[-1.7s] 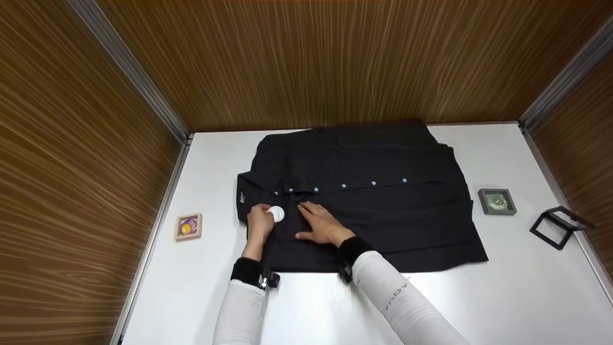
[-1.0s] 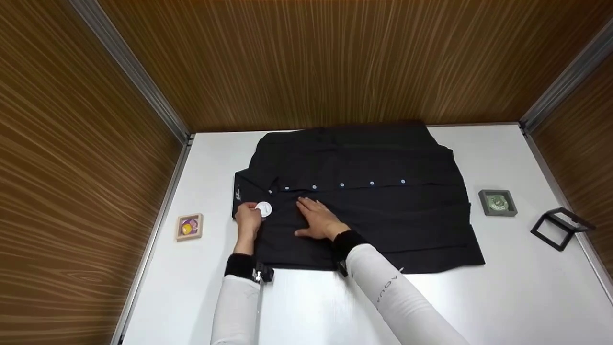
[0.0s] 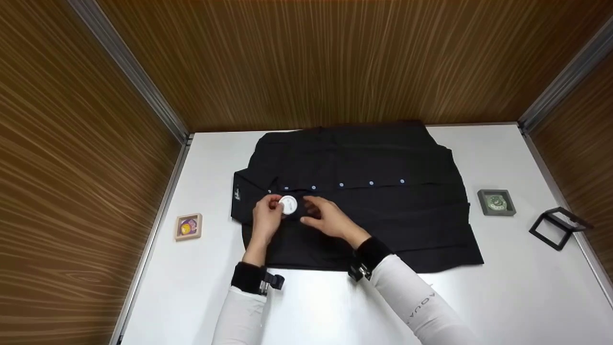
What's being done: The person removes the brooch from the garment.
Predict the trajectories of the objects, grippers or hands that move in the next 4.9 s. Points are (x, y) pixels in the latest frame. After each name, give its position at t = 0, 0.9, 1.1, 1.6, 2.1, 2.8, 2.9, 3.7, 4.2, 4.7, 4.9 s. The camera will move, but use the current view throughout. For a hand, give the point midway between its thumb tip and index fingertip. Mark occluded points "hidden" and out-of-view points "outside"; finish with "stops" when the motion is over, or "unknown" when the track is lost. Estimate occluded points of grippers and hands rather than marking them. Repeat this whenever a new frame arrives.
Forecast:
round red and green brooch with white back: (287, 205) (306, 206) (307, 206) (309, 207) (310, 209) (310, 210) (311, 210) (311, 211) (313, 212) (316, 210) (318, 211)
left hand: (287, 199) (305, 200) (306, 200) (308, 201) (309, 203) (310, 204) (311, 204) (310, 205) (312, 206) (315, 207) (317, 208)
right hand: (308, 205) (317, 203) (318, 203) (319, 205) (320, 206) (321, 207) (321, 207) (322, 208) (322, 209) (327, 206) (331, 203)

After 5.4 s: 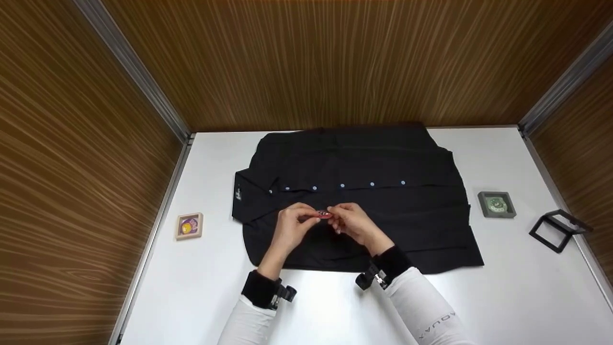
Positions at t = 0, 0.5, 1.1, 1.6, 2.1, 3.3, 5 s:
round red and green brooch with white back: (324, 215) (326, 218) (336, 225) (372, 214) (415, 211) (544, 229) hidden
left hand: (325, 214) (330, 215) (337, 221) (331, 224) (321, 226) (322, 224) (328, 223)
right hand: (333, 210) (336, 210) (347, 219) (383, 210) (428, 209) (555, 228) unknown

